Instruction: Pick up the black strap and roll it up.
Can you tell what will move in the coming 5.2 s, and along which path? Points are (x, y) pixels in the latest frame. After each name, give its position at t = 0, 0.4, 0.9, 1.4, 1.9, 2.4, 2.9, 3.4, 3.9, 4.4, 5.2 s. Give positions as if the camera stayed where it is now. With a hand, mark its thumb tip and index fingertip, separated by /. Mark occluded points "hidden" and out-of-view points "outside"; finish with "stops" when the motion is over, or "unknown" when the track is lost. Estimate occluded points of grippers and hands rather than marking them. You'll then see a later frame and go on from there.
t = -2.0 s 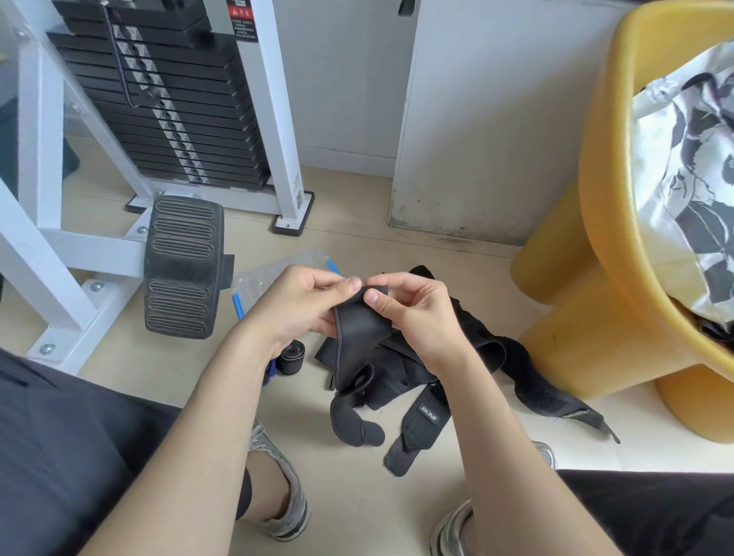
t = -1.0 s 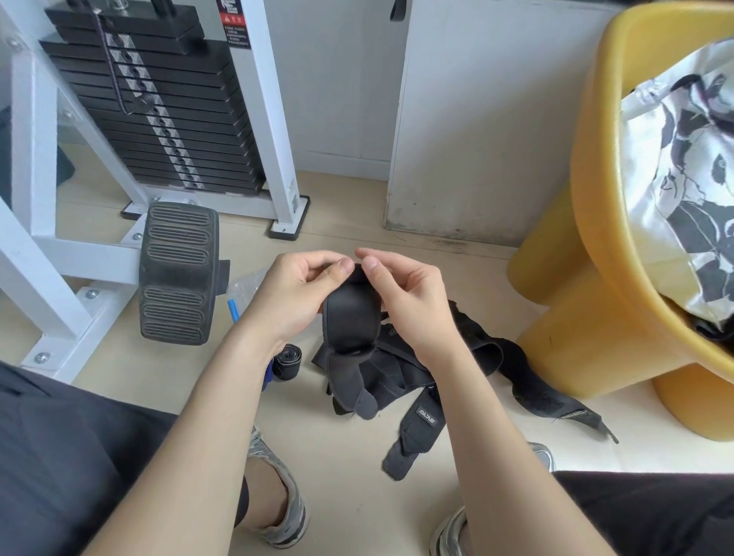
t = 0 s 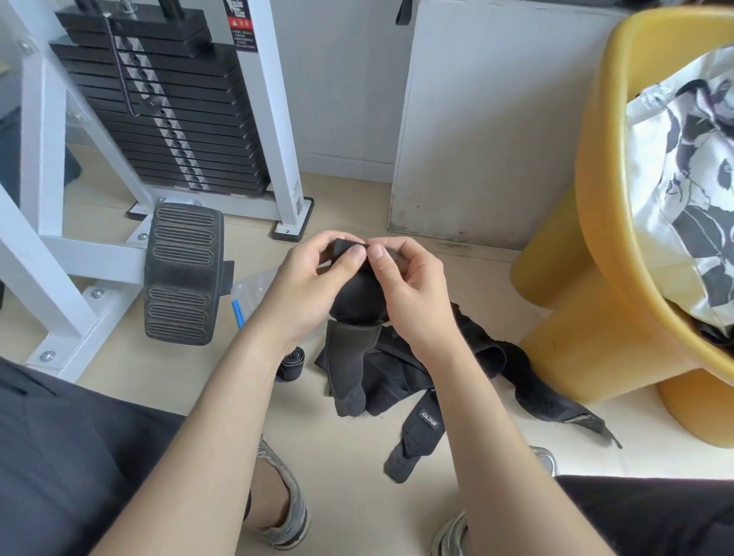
black neoprene wrap with rounded tab: (357, 298) (359, 291) (356, 291) (361, 287) (364, 288) (368, 279) (360, 288) (367, 296) (358, 283) (370, 277) (384, 259)
left hand: (358, 246)/(366, 249) (352, 249)/(367, 249) (363, 248)/(373, 249) (358, 239)/(369, 249) (364, 262)/(376, 243) (352, 259)/(374, 251) (363, 253)/(373, 256) (369, 251)/(375, 259) (355, 249)/(359, 244) (341, 274)/(361, 266) (380, 268)/(376, 285)
right hand: (377, 251)/(367, 250) (374, 242)/(377, 266) (381, 247)/(375, 246) (362, 266)/(380, 247) (383, 243)/(379, 254) (377, 251)/(388, 239) (371, 268)/(387, 257) (377, 260)/(381, 253) (374, 264)/(382, 249) (371, 278)/(380, 274) (394, 267)/(397, 267)

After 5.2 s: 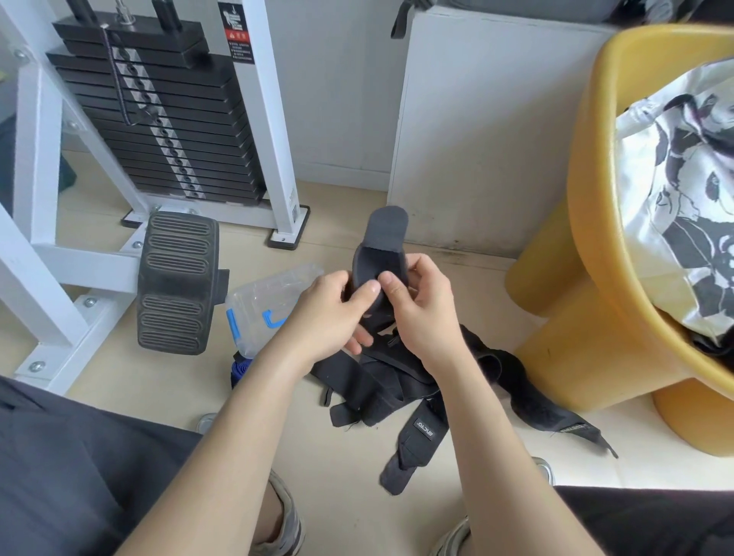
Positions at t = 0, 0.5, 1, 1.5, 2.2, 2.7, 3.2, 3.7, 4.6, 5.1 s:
black neoprene wrap with rounded tab: (378, 269) (372, 280) (369, 281) (362, 285) (357, 290) (327, 327) (284, 401) (275, 395) stops
black wrist strap with white logo label: (421, 438) (421, 438) (421, 438) (421, 438) (421, 438) (421, 438) (421, 438) (407, 401) (439, 385) (422, 429)
left hand: (375, 279)/(371, 295) (360, 303)/(349, 268) (357, 267)/(360, 281) (362, 279)/(355, 238) (360, 293)/(365, 282) (336, 324)/(333, 322) (292, 411)/(284, 398) (277, 399)/(253, 407) (403, 386)/(414, 398) (398, 409)/(405, 427)
right hand: (389, 278)/(392, 277) (380, 275)/(373, 272) (363, 284)/(362, 286) (363, 283)/(360, 296) (369, 282)/(366, 294) (343, 324)/(343, 327) (386, 430)/(382, 441) (433, 432)/(445, 430) (436, 407)/(426, 395) (432, 383)/(431, 381)

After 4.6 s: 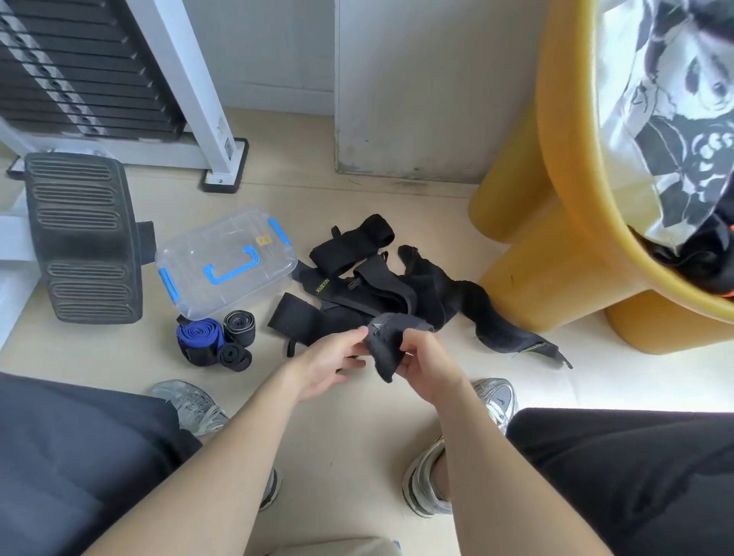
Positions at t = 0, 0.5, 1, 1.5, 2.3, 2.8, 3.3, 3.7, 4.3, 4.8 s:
black wrist strap with white logo label: (390, 338) (371, 387) (364, 400) (353, 442) (297, 391) (286, 395) (290, 424) (301, 417) (292, 371) (285, 354)
black wrist strap with thumb loop: (319, 358) (319, 358) (319, 358) (319, 358) (319, 358) (319, 358) (319, 358) (319, 358) (319, 358) (338, 356)
black strap with white X logo: (304, 319) (304, 319) (304, 319) (304, 319) (304, 319) (354, 279) (397, 262) (417, 277) (406, 269) (406, 269)
left hand: (365, 331)/(379, 340) (360, 356)/(369, 372) (322, 395)/(335, 392) (349, 373)/(342, 400) (268, 353)/(271, 361) (270, 340)/(276, 357) (291, 338)/(283, 349) (288, 341)/(282, 353) (277, 339)/(275, 353) (287, 344)/(284, 359)
right hand: (401, 348)/(391, 336) (395, 323)/(396, 321) (439, 288)/(423, 292) (365, 388)/(343, 375) (350, 354)/(351, 331) (378, 247)/(381, 270) (416, 247)/(408, 245) (438, 286)/(467, 273) (347, 369)/(340, 350) (347, 362)/(352, 342)

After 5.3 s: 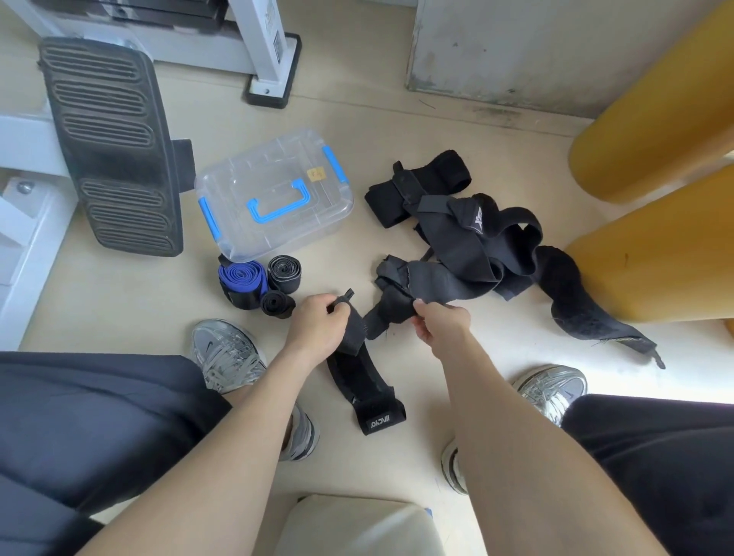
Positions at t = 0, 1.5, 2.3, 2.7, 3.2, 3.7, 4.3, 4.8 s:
black wrist strap with white logo label: (360, 381) (397, 368) (373, 362) (374, 339) (402, 268) (477, 199) (476, 231) (461, 229)
black wrist strap with thumb loop: (390, 310) (365, 418) (333, 457) (328, 448) (364, 433) (368, 383) (351, 457) (336, 403)
black strap with yellow lettering: (436, 281) (436, 281) (454, 274) (480, 270) (489, 295) (508, 344) stops
left hand: (337, 307)/(334, 324) (407, 300)/(392, 304) (365, 356)/(378, 339) (374, 324)/(393, 304) (386, 287)/(389, 260) (370, 353)/(334, 318) (380, 324)/(374, 320) (341, 256)/(349, 260)
right hand: (413, 308)/(421, 315) (410, 348)/(414, 361) (429, 311)/(427, 285) (507, 264)/(520, 251) (409, 257)/(408, 224) (491, 146)/(511, 102) (468, 152)/(497, 94) (469, 167)/(489, 127)

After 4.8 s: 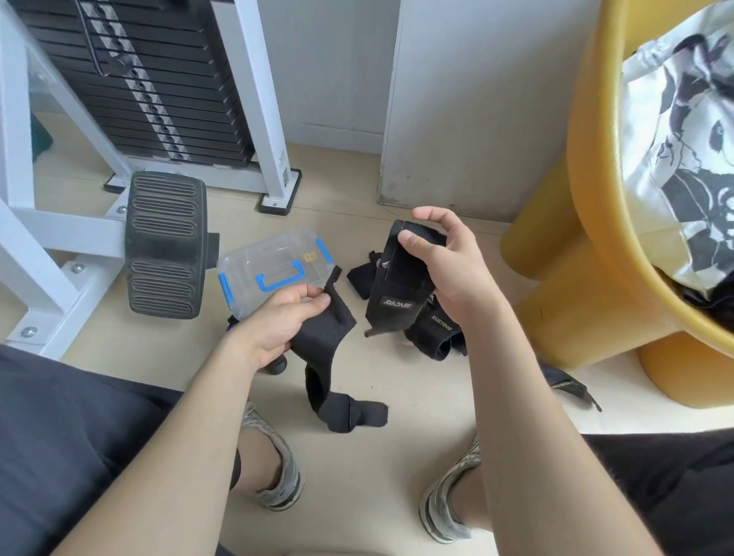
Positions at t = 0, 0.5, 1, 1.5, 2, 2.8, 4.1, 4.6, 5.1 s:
black wrist strap with white logo label: (403, 275) (394, 268) (379, 282) (388, 294) (394, 287) (381, 294) (377, 383) (381, 366) (385, 366)
black wrist strap with thumb loop: (322, 378) (322, 379) (320, 382) (331, 400) (327, 399) (321, 387) (318, 371) (313, 365) (321, 374)
left hand: (328, 301)/(333, 302) (323, 309)/(354, 304) (334, 280)/(357, 291) (360, 287)/(366, 321) (349, 349)/(364, 312) (349, 317)/(339, 332) (362, 350)/(359, 357) (343, 280)/(327, 320) (349, 299)/(360, 302)
right hand: (401, 238)/(412, 218) (399, 239)/(419, 207) (385, 257)/(386, 229) (417, 271)/(425, 250) (420, 251)/(431, 218) (405, 265)/(416, 270) (361, 358)/(365, 356) (367, 325)/(368, 335) (364, 346)/(359, 337)

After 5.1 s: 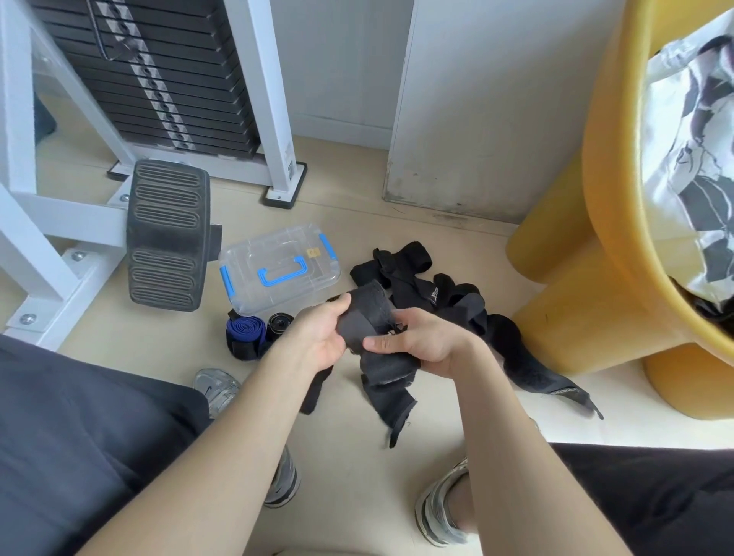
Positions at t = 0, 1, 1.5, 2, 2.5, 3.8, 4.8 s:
black wrist strap with white logo label: (387, 367) (384, 350) (389, 363) (388, 364) (396, 364) (384, 278) (390, 299)
black wrist strap with thumb loop: (321, 373) (348, 310) (350, 308) (344, 315) (318, 374) (343, 399) (342, 406)
left hand: (352, 298)/(363, 301) (360, 316)/(367, 308) (358, 300)/(372, 300) (366, 309)/(373, 311) (368, 339)/(395, 306) (342, 355)/(332, 364) (341, 420)/(336, 429)
right hand: (366, 347)/(361, 336) (380, 306)/(389, 308) (374, 322)/(388, 343) (372, 318)/(372, 342) (381, 309)/(377, 334) (394, 250)/(401, 267) (395, 272)/(390, 280)

